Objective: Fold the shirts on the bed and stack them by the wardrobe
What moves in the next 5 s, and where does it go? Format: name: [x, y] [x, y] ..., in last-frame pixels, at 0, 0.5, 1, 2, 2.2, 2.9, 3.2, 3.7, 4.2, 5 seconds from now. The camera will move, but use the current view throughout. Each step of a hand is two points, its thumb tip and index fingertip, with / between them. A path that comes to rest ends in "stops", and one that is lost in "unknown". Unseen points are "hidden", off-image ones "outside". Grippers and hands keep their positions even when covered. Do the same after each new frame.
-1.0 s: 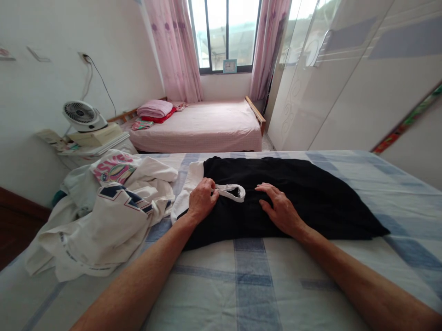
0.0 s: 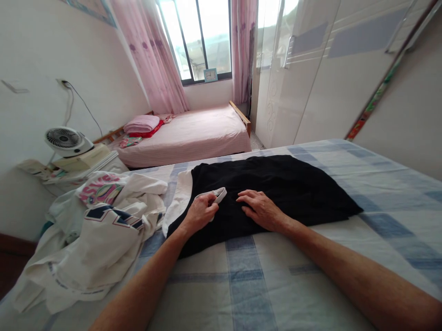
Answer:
black shirt with white collar: [262, 188] [264, 190] [264, 191] [259, 192] [259, 192] [250, 200] [247, 202] [251, 206] stops
left hand: [219, 202]/[218, 210] [221, 194]/[224, 185] [209, 203]/[204, 210] [208, 195]/[207, 188] [206, 193]/[205, 186] [198, 169]/[197, 163] [200, 171]/[200, 171] [188, 213]/[197, 206] [205, 191]/[207, 196] [192, 187]/[192, 190]
right hand: [244, 207]/[237, 202] [240, 211]/[231, 202] [239, 211]/[231, 201] [232, 224]/[221, 209] [232, 219]/[223, 202] [281, 154]/[278, 150] [268, 160]/[264, 157] [304, 192]/[290, 189] [239, 172]/[238, 173] [308, 169]/[287, 161]

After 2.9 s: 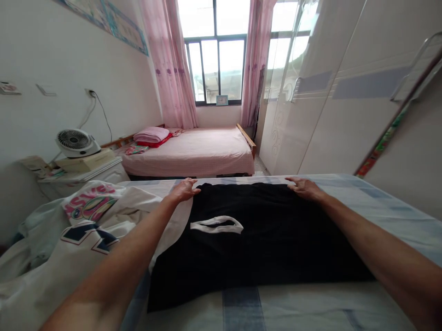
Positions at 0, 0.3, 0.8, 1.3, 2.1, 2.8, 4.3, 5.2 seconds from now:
black shirt with white collar: [254, 234] [250, 236] [258, 246] [257, 245] [256, 246] [256, 240] [254, 237] [255, 241]
left hand: [200, 189]/[200, 182] [201, 192]/[202, 191] [182, 242]/[194, 234] [205, 217]/[206, 222] [191, 210]/[190, 213] [197, 234]/[211, 226] [209, 253]/[216, 233] [197, 249]/[211, 236]
right hand: [289, 184]/[285, 179] [275, 188]/[271, 184] [318, 233]/[301, 226] [245, 199]/[244, 200] [320, 206]/[296, 193] [319, 206]/[307, 202] [352, 241]/[349, 241] [337, 230]/[328, 226]

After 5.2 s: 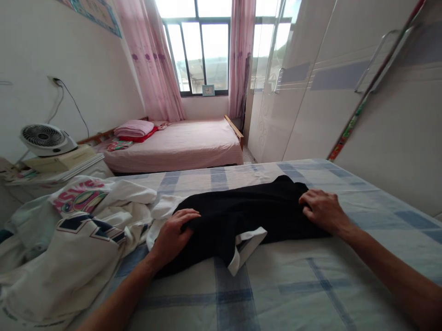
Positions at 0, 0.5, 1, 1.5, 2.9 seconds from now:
left hand: [190, 229]/[202, 218] [177, 197]/[180, 195] [174, 189]/[174, 192] [187, 207]/[190, 201] [206, 205]/[208, 203]
right hand: [307, 204]/[301, 201] [286, 181]/[276, 176] [293, 172]/[297, 175] [287, 189]/[283, 178] [253, 201]/[249, 191]

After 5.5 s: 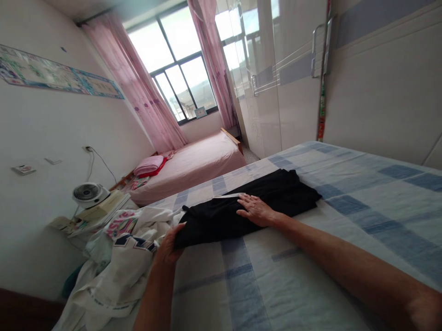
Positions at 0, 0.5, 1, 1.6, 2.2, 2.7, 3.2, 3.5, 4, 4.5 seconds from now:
black shirt with white collar: hidden [272, 197] [275, 197] [274, 197] [274, 194] [271, 177] [241, 207] [231, 174] [242, 207] [242, 207]
right hand: [237, 210]/[236, 200] [293, 164]/[275, 177] [293, 174]/[291, 163] [254, 208]/[253, 195] [262, 212]/[253, 205] [275, 150]/[269, 146] [253, 141]/[254, 141] [241, 135]/[244, 132] [289, 177]/[285, 171] [300, 171]/[302, 170]

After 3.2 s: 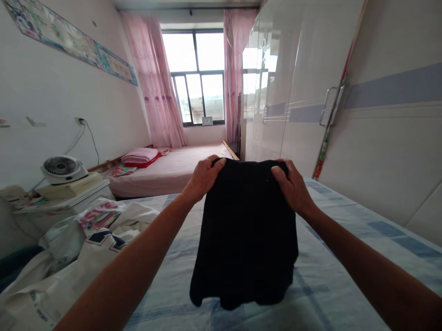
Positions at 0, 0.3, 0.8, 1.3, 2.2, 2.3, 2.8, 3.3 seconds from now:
black shirt with white collar: [247, 230] [240, 192] [238, 228] [238, 228] [235, 225] [235, 225] [234, 227] [232, 222]
left hand: [227, 161]/[226, 168] [214, 153]/[214, 161] [198, 223]/[202, 218] [192, 227]/[192, 221] [239, 276]/[240, 247] [239, 274]/[240, 247] [238, 273]/[239, 247] [235, 266]/[236, 249]
right hand: [276, 167]/[273, 166] [260, 158]/[262, 155] [292, 209]/[287, 201] [299, 205]/[302, 204] [213, 204]/[215, 209] [216, 201]/[217, 207] [215, 202]/[217, 203] [216, 196]/[216, 198]

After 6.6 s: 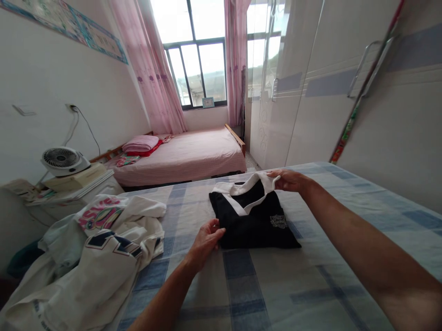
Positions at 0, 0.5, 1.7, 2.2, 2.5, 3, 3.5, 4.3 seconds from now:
black shirt with white collar: [253, 214] [251, 217] [248, 216] [251, 217] [249, 224] [250, 225] [254, 222] [254, 222]
left hand: [229, 227]/[226, 229] [230, 236]/[228, 236] [220, 229]/[220, 229] [221, 236]/[222, 236] [216, 213]/[217, 220] [220, 200]/[217, 196] [246, 230]/[250, 220] [255, 259]/[255, 227]
right hand: [266, 173]/[263, 173] [271, 184]/[271, 181] [294, 243]/[285, 240] [299, 241]/[291, 239] [295, 249]/[284, 247] [297, 252]/[285, 251] [259, 198]/[252, 191] [270, 199]/[267, 191]

